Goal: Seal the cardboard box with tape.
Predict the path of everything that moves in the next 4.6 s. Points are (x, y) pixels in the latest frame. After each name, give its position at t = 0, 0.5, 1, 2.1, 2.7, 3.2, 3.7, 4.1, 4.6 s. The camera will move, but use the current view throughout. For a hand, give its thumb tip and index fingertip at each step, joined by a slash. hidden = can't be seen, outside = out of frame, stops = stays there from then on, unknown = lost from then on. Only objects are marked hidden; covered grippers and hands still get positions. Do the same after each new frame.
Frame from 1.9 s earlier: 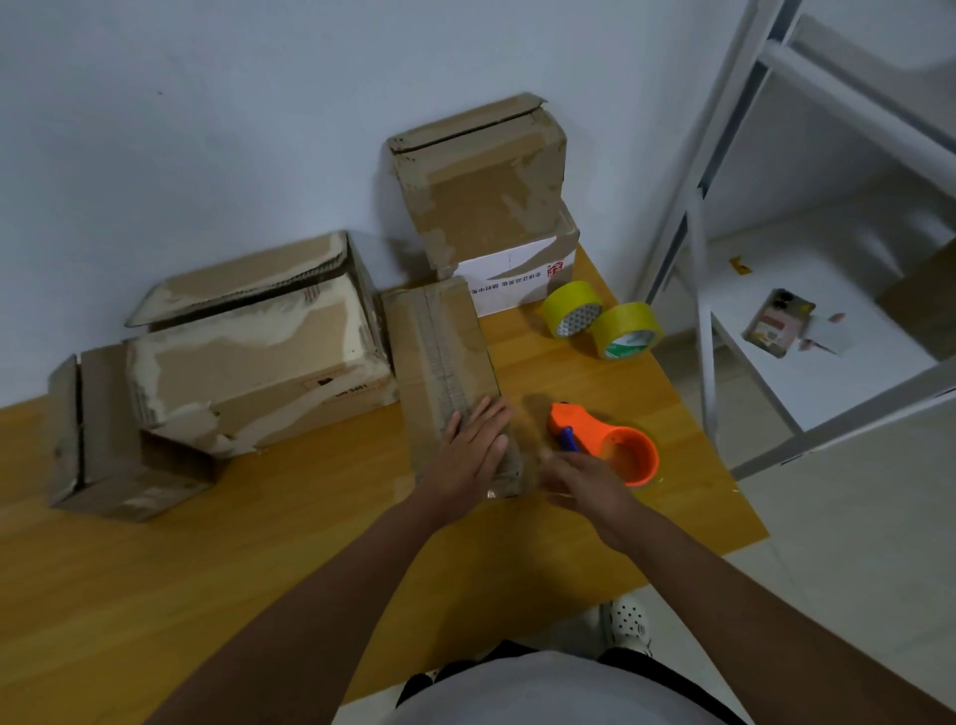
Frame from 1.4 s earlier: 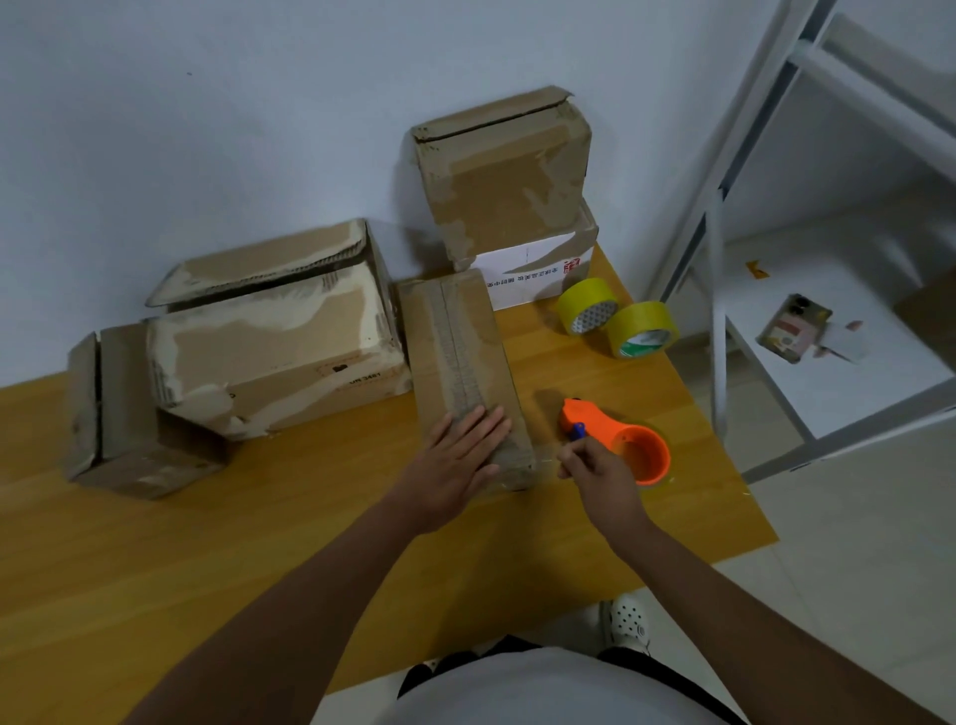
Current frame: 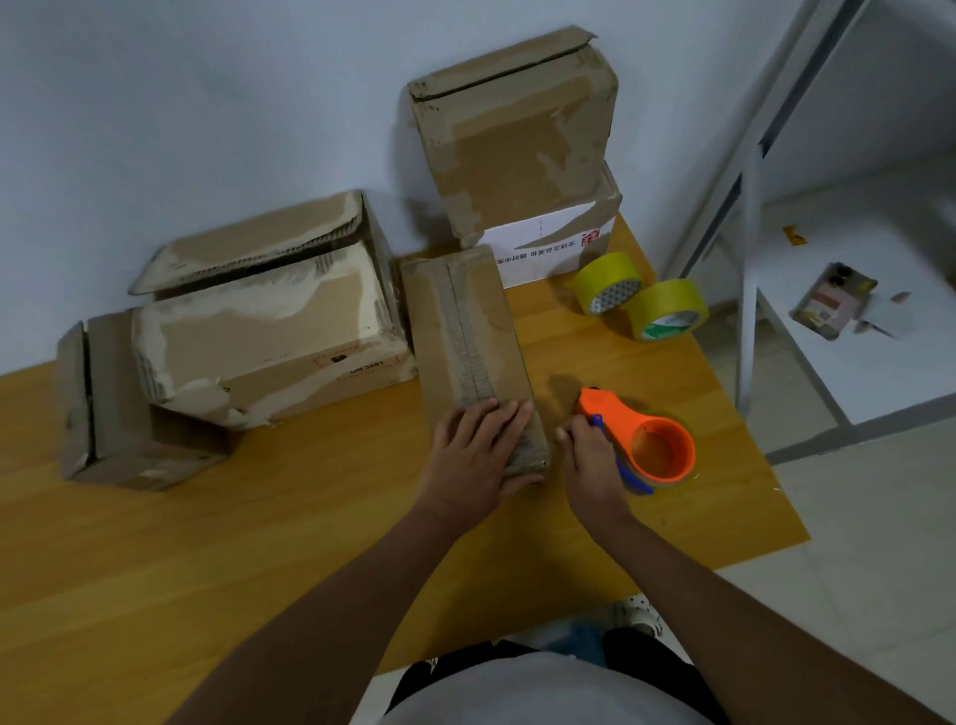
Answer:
left hand: (540, 472)/(520, 404) (537, 472)/(518, 403) (533, 471)/(518, 402) (441, 401)/(443, 375) (416, 486)/(425, 495) (416, 479)/(427, 488) (427, 466)/(435, 477) (421, 465)/(429, 464) (447, 498)/(430, 451)
right hand: (561, 432)/(565, 447) (544, 438)/(552, 440) (536, 468)/(542, 428) (533, 472)/(526, 443) (454, 491)/(472, 474) (481, 486)/(448, 447) (486, 481)/(442, 445) (479, 478)/(443, 445) (479, 484)/(442, 446)

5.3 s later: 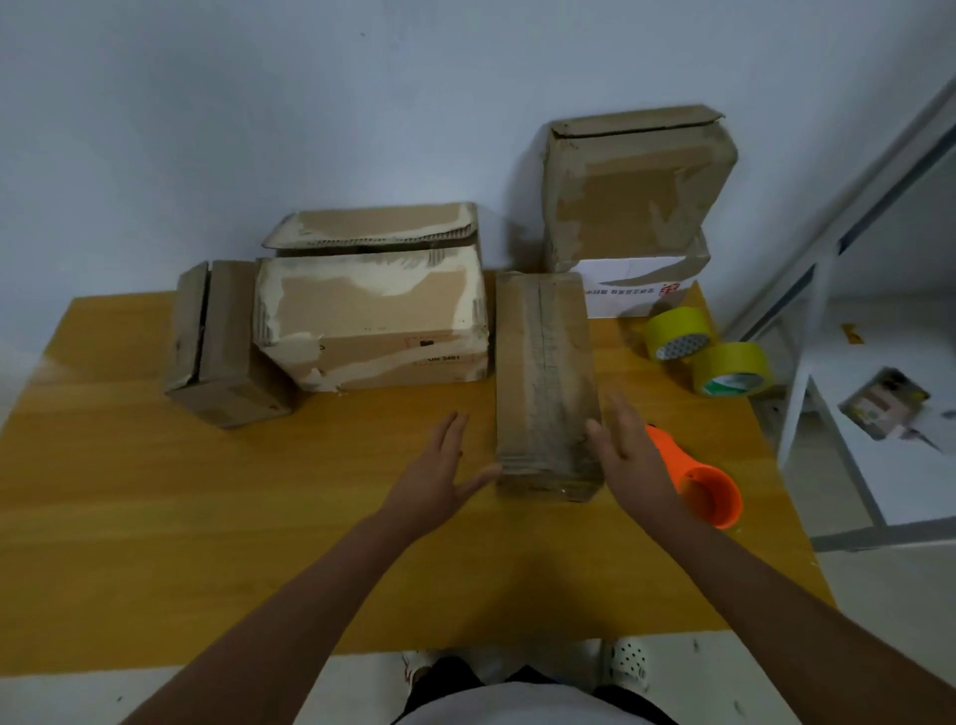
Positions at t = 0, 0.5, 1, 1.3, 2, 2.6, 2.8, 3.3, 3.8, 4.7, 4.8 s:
long narrow cardboard box: (545, 381) (519, 439) (486, 470) (513, 506) (577, 456) (548, 381) (551, 382) (550, 380) (552, 384) (556, 394) (556, 394)
orange and blue tape dispenser: (692, 477) (692, 477) (692, 477) (692, 477) (692, 477) (692, 477) (683, 473) (680, 476) (707, 462) (585, 419) (594, 423)
left hand: (501, 471)/(468, 410) (512, 503)/(504, 411) (417, 466)/(391, 414) (465, 471)/(443, 416) (584, 450)/(548, 389) (546, 491)/(540, 413) (547, 488)/(555, 428) (524, 494)/(564, 448) (566, 471)/(575, 441) (521, 347)/(530, 369) (535, 356)/(537, 374)
right hand: (587, 421)/(599, 385) (604, 461)/(607, 441) (579, 445)/(594, 413) (610, 505)/(621, 486) (656, 537)/(656, 517) (609, 455)/(615, 434) (664, 467)/(670, 448) (669, 509)/(684, 450) (730, 451)/(715, 456) (600, 426)/(606, 400) (616, 429)/(625, 415)

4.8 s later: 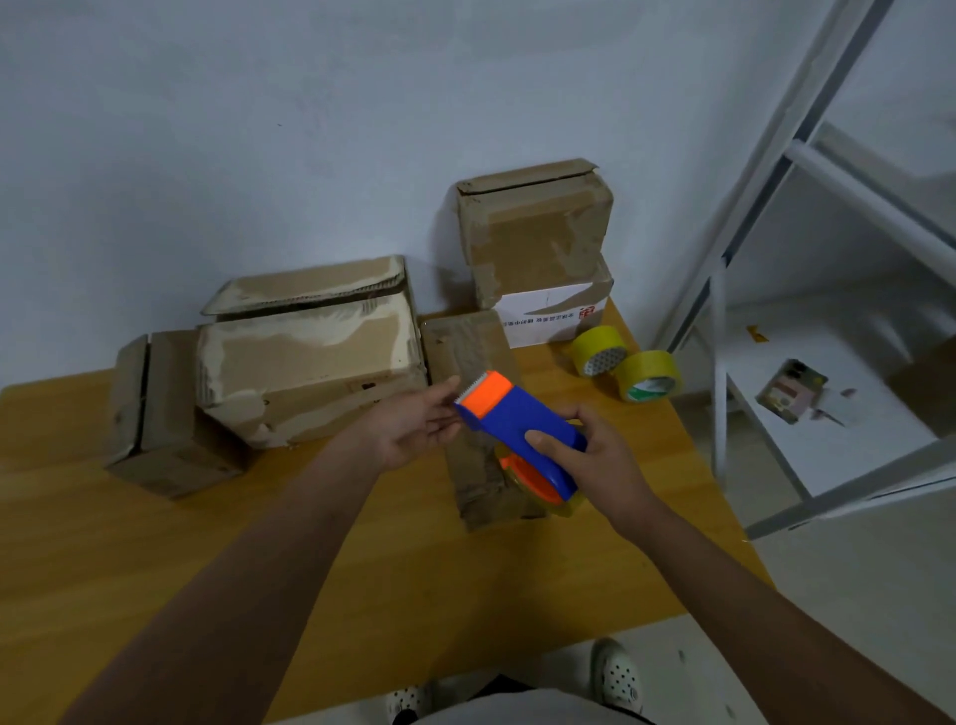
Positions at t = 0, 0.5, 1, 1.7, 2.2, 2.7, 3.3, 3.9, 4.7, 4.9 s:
orange and blue tape dispenser: (521, 435) (552, 450) (602, 474) (647, 475) (650, 469) (643, 461) (619, 470) (621, 477) (636, 482) (643, 487)
left hand: (462, 382)/(468, 399) (484, 430)/(491, 429) (402, 453)/(409, 462) (437, 493)/(441, 514) (423, 498)/(424, 523) (448, 490)/(429, 503) (434, 486)/(409, 498) (448, 488)/(383, 480) (528, 469)/(533, 431) (529, 468)/(533, 430)
right hand: (532, 434)/(544, 424) (561, 427)/(564, 428) (599, 450)/(584, 438) (645, 454)/(637, 448) (647, 444)/(639, 440) (641, 439)/(633, 435) (619, 449)/(614, 448) (617, 455)/(614, 454) (641, 469)/(634, 454) (648, 480)/(637, 462)

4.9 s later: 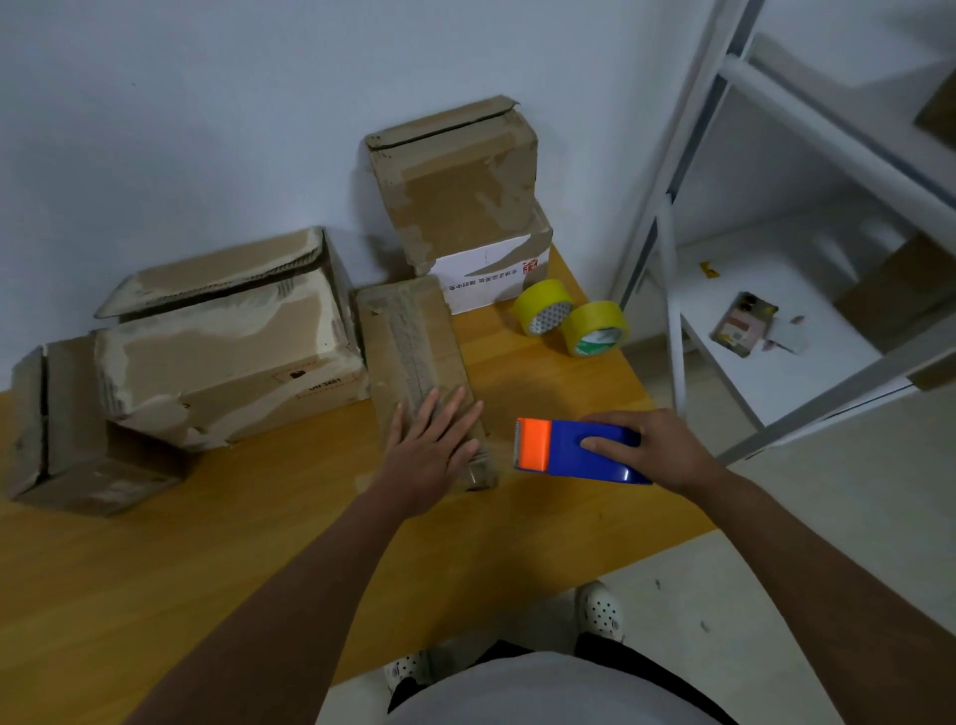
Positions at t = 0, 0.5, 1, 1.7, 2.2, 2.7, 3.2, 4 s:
orange and blue tape dispenser: (581, 450) (582, 450) (582, 416) (567, 436) stops
left hand: (471, 441)/(476, 401) (473, 441)/(477, 400) (473, 442)/(477, 402) (472, 442)/(475, 401) (463, 475)/(475, 421) (499, 472)/(479, 417) (484, 474)/(469, 411) (481, 473)/(470, 410)
right hand: (588, 441)/(578, 423) (585, 436)/(591, 417) (589, 412)/(602, 395) (525, 444)/(520, 432) (527, 444)/(533, 411) (529, 435)/(538, 407) (521, 425)/(518, 402) (504, 437)/(501, 410)

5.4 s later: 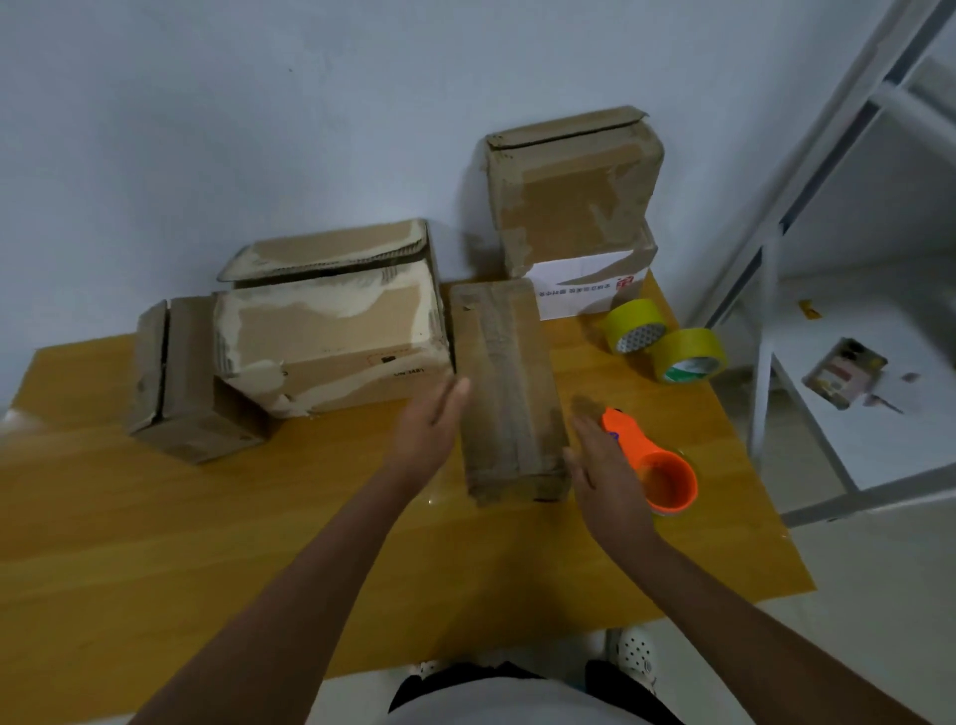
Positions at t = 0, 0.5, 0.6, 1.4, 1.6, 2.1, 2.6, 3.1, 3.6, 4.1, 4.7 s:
long narrow cardboard box: (508, 389) (500, 386) (498, 387) (497, 378) (496, 376) (501, 375) (504, 377) (506, 375) (479, 404) (447, 465) (159, 541)
left hand: (466, 381)/(477, 372) (440, 482)/(445, 488) (438, 481)/(440, 492) (441, 478)/(444, 488) (448, 467)/(454, 477) (459, 459)/(465, 468) (471, 508)/(459, 459) (478, 491)/(460, 446) (498, 454)/(465, 401) (388, 532)/(415, 468) (237, 588)/(210, 541)
right hand: (565, 451)/(567, 417) (537, 493)/(482, 450) (540, 495)/(481, 455) (483, 484)/(470, 438) (485, 484)/(470, 439) (485, 484)/(469, 437) (483, 485)/(468, 437) (482, 489)/(466, 439) (522, 428)/(509, 427) (519, 411)/(532, 390) (248, 522)/(253, 513)

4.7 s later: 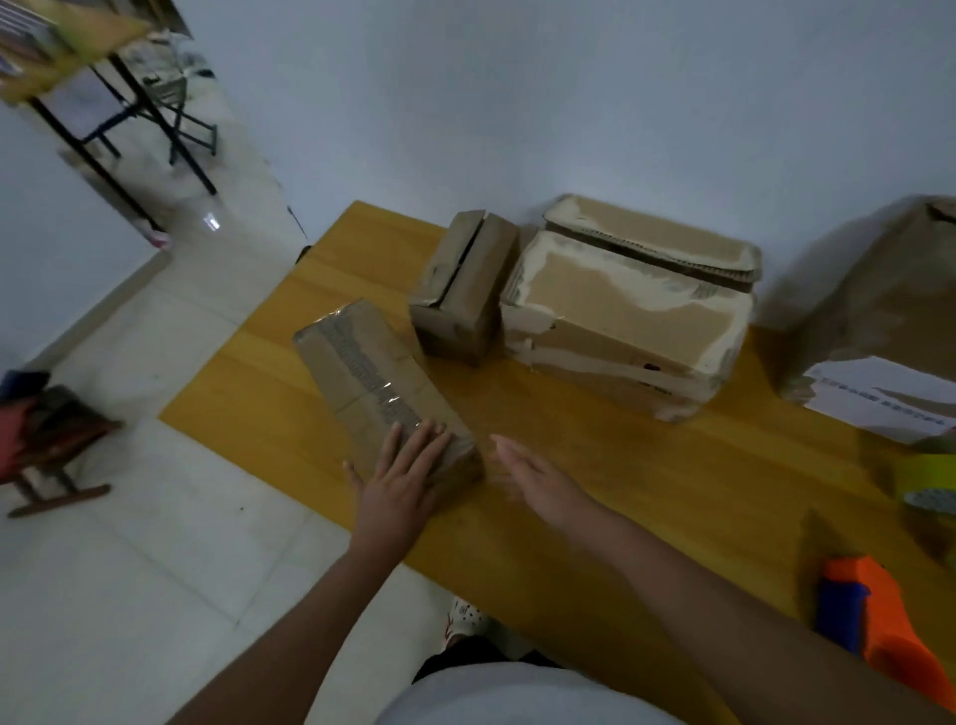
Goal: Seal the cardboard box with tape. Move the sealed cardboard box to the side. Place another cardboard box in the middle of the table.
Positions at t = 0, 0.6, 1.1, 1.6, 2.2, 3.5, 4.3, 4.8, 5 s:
long narrow cardboard box: (385, 399) (339, 278) (366, 245) (347, 248) stops
small brown cardboard box: (463, 284) (463, 284) (463, 284) (477, 252) (441, 322) (677, 505) (713, 522) (706, 523) (705, 531)
orange and blue tape dispenser: (878, 628) (878, 628) (878, 628) (878, 628) (878, 628) (878, 628) (852, 615) (799, 501) (761, 501)
left hand: (446, 483)/(444, 432) (372, 306)/(362, 276) (372, 278)/(384, 237) (448, 238)/(446, 203) (432, 350)/(424, 294) (654, 534)/(690, 476) (691, 553)/(723, 489) (694, 555)/(723, 492) (691, 553)/(708, 483)
right hand: (498, 444)/(489, 433) (450, 356)/(465, 340) (461, 320)/(469, 312) (456, 326)/(468, 310) (490, 409)/(497, 371) (727, 525)/(766, 482) (920, 663)/(918, 645) (924, 530)/(917, 520) (853, 522)/(851, 504)

